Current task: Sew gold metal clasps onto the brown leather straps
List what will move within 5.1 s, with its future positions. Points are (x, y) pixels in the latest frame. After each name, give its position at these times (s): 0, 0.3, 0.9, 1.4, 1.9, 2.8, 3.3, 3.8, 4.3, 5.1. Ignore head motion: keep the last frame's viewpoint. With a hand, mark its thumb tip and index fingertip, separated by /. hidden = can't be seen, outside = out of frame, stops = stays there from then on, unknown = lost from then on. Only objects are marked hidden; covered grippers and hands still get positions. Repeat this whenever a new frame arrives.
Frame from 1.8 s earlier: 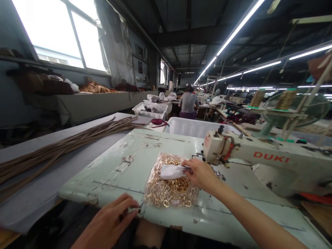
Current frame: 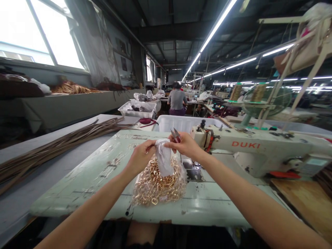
small white plastic bag: (164, 156) (164, 159) (162, 150) (157, 152) (158, 156) (158, 152) (159, 151) (159, 154) (163, 153) (164, 149)
metal thread snips: (175, 136) (171, 140) (180, 132) (173, 141) (173, 142) (175, 131) (179, 127) (175, 132) (180, 129) (179, 127)
left hand: (157, 148)/(162, 144) (163, 158)/(158, 149) (153, 144)/(155, 138) (148, 143)/(150, 141) (158, 150)/(157, 147) (148, 151)/(147, 158) (149, 155)/(150, 152) (155, 162)/(155, 156) (155, 159)/(157, 153) (158, 160)/(156, 159)
right hand: (165, 145)/(170, 145) (159, 148)/(166, 150) (173, 137)/(176, 138) (172, 148)/(169, 142) (174, 148)/(167, 141) (166, 139)/(171, 141) (168, 132)/(171, 138) (167, 135)/(170, 141) (171, 140)/(171, 139) (172, 132)/(183, 136)

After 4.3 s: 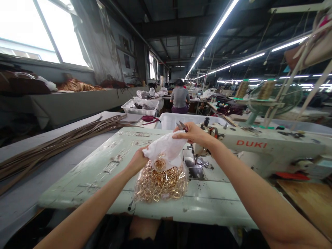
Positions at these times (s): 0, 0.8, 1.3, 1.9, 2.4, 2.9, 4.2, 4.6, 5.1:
small white plastic bag: (165, 150) (167, 146) (168, 146) (163, 144) (164, 147) (163, 143) hidden hidden hidden
metal thread snips: (183, 127) (182, 124) (181, 126) (173, 128) (169, 129) (165, 121) (142, 167) (150, 168) (161, 162)
right hand: (173, 137)/(174, 136) (174, 130)/(186, 134) (176, 126)/(177, 131) (169, 131)/(172, 136) (166, 130)/(170, 134) (162, 124)/(168, 130) (142, 174)/(145, 170) (153, 171)/(153, 171) (154, 167)/(157, 168)

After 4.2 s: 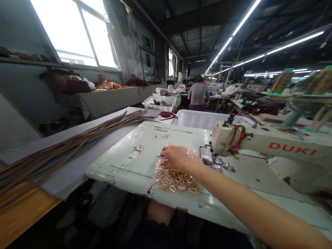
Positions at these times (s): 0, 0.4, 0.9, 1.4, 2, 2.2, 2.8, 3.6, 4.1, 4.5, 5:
clear bag of gold clasps: (176, 174) (176, 174) (176, 174) (179, 170) (179, 169) (181, 169) (179, 168) stops
metal thread snips: (162, 158) (168, 160) (179, 155) (202, 158) (210, 156) (211, 159) (202, 164) (201, 164) (200, 163) (203, 165) (201, 166)
right hand: (162, 164)/(164, 161) (171, 163)/(172, 164) (173, 159)/(175, 161) (198, 161)/(204, 164) (207, 156)/(207, 162) (206, 158)/(207, 162) (201, 167)/(198, 167) unknown

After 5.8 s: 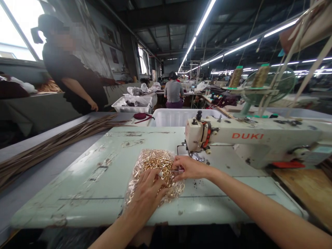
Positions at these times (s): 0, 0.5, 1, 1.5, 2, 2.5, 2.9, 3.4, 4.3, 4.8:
metal thread snips: (178, 171) (179, 171) (179, 171) (175, 174) (176, 175) (173, 177) (176, 177) (176, 177) (174, 177) (176, 172)
left hand: (167, 187)/(167, 187) (167, 186)/(170, 191) (165, 174)/(166, 174) (161, 168)/(165, 169) (156, 200)/(159, 175) (166, 180)/(169, 163) (162, 179)/(167, 165) (164, 192)/(168, 169) (164, 173)/(172, 166) (155, 195)/(158, 168)
right hand: (175, 183)/(178, 175) (177, 182)/(178, 176) (177, 182)/(176, 177) (172, 185)/(174, 180) (170, 182)/(173, 180) (171, 185)/(177, 181) (173, 188)/(176, 180) (172, 185)/(175, 182) (170, 184)/(170, 185) (170, 179)/(171, 180)

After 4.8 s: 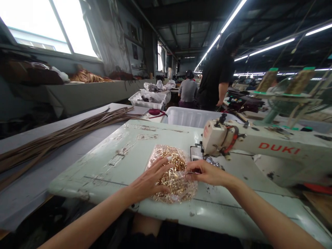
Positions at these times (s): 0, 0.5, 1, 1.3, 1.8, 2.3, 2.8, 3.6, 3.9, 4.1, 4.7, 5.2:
metal thread snips: (193, 172) (191, 180) (192, 179) (192, 179) (193, 181) (192, 180) (186, 181) (188, 181) (187, 183) (188, 182) (188, 175) (196, 165)
left hand: (169, 191)/(174, 166) (174, 192)/(182, 160) (161, 208)/(174, 165) (168, 190)/(177, 166) (173, 179)/(178, 154) (169, 139)/(175, 136) (156, 175)/(158, 169) (151, 182)/(154, 184) (158, 172)/(158, 174) (172, 168)/(171, 169) (166, 182)/(158, 178) (160, 171)/(154, 173)
right hand: (187, 179)/(186, 180) (187, 186)/(188, 188) (188, 184)/(189, 186) (188, 184)/(190, 186) (187, 185)/(190, 187) (187, 184)/(190, 187) (180, 185)/(180, 182) (182, 186)/(184, 186) (182, 188)/(183, 188) (183, 186)/(185, 189) (184, 180)/(190, 178) (190, 163)/(190, 167)

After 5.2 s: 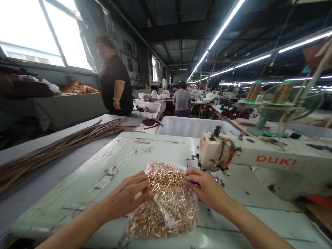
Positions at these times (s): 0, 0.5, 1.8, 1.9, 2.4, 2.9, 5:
clear bag of gold clasps: (165, 200) (164, 199) (256, 197) (253, 198) (255, 200) (253, 189) (251, 191)
left hand: (153, 196)/(146, 198) (148, 189)/(140, 195) (272, 190)/(266, 195) (268, 196)/(262, 190) (262, 225)/(251, 189) (255, 208)/(250, 186) unknown
right hand: (187, 182)/(187, 187) (184, 171)/(186, 173) (274, 177)/(263, 169) (275, 176)/(265, 170) (271, 233)/(262, 206) (263, 206)/(251, 188) unknown

